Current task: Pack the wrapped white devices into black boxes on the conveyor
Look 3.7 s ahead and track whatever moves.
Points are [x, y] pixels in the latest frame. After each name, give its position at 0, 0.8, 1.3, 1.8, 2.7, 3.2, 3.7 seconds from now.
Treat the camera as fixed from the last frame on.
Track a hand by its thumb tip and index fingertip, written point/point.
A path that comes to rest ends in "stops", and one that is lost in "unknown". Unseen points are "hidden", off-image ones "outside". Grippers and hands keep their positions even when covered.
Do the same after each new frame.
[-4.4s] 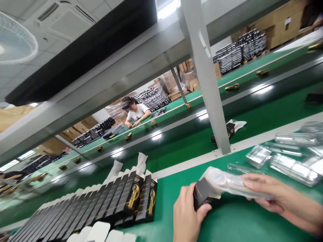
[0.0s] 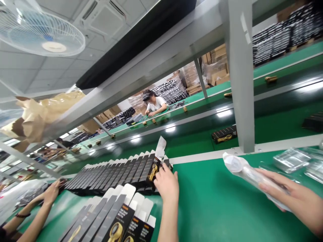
black product box: [167, 168] [218, 177] [226, 185] [245, 197] [209, 127] [264, 124] [264, 124]
white wrapped device: [252, 177] [265, 178] [270, 189] [271, 194] [228, 128] stops
white wrapped device: [160, 148] [160, 148] [160, 148] [160, 148] [160, 148] [188, 146] [191, 150]
clear plastic tray: [262, 183] [276, 185] [279, 196] hidden hidden hidden hidden
clear plastic tray: hidden [276, 168] [276, 168] [276, 168] hidden hidden [250, 185]
left hand: [172, 173]/[164, 164] [226, 193]/[209, 176] [239, 209]/[218, 183] [252, 221]/[229, 191] [198, 130]/[194, 128] [189, 144]/[186, 144] [190, 144]/[195, 148]
right hand: [260, 182]/[255, 171] [270, 176]/[262, 179] [271, 187]/[261, 191] [259, 205]/[248, 199] unknown

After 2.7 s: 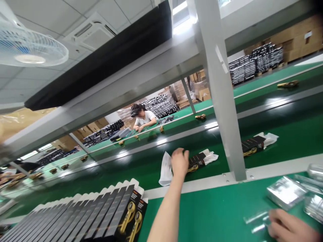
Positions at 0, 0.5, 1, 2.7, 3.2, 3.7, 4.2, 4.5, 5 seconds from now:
black product box: [195, 162] [253, 141] stops
black product box: [138, 220] [138, 220] [138, 220] [138, 220] [161, 217] outside [225, 236] outside outside
white wrapped device: [166, 169] [176, 174] [176, 203] outside outside outside outside outside outside
clear plastic tray: hidden hidden [253, 239] outside [274, 238] [282, 222] outside outside hidden
left hand: [187, 152]/[183, 149] [178, 167]/[175, 168] [177, 172]/[184, 177] outside/[211, 213] [163, 208]/[159, 189] outside/[220, 219] outside/[208, 218] outside/[222, 237] outside

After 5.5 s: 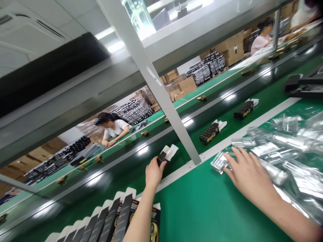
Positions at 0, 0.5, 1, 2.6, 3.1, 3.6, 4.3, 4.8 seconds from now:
black product box: [163, 159] [169, 160] stops
stack of clear plastic trays: [221, 162] [221, 162] [229, 161] [198, 206] [205, 207] [203, 209] [204, 206] [221, 216]
left hand: [164, 161]/[160, 158] [206, 158]/[207, 152] [236, 153]/[230, 146] [201, 211]/[194, 200] [205, 216]/[197, 203] [200, 213]/[195, 201] [207, 215]/[199, 195] [220, 218]/[209, 196]
right hand: [228, 164]/[225, 154] [227, 177]/[222, 169] [221, 180]/[211, 179] [202, 208]/[210, 216] unknown

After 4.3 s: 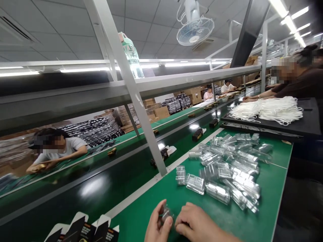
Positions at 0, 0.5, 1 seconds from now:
stack of clear plastic trays: [167, 214] [180, 218] hidden
left hand: [167, 212]/[163, 202] [176, 208]/[172, 202] unknown
right hand: [178, 227]/[181, 234] [186, 213]/[192, 224] [195, 193]/[199, 205]

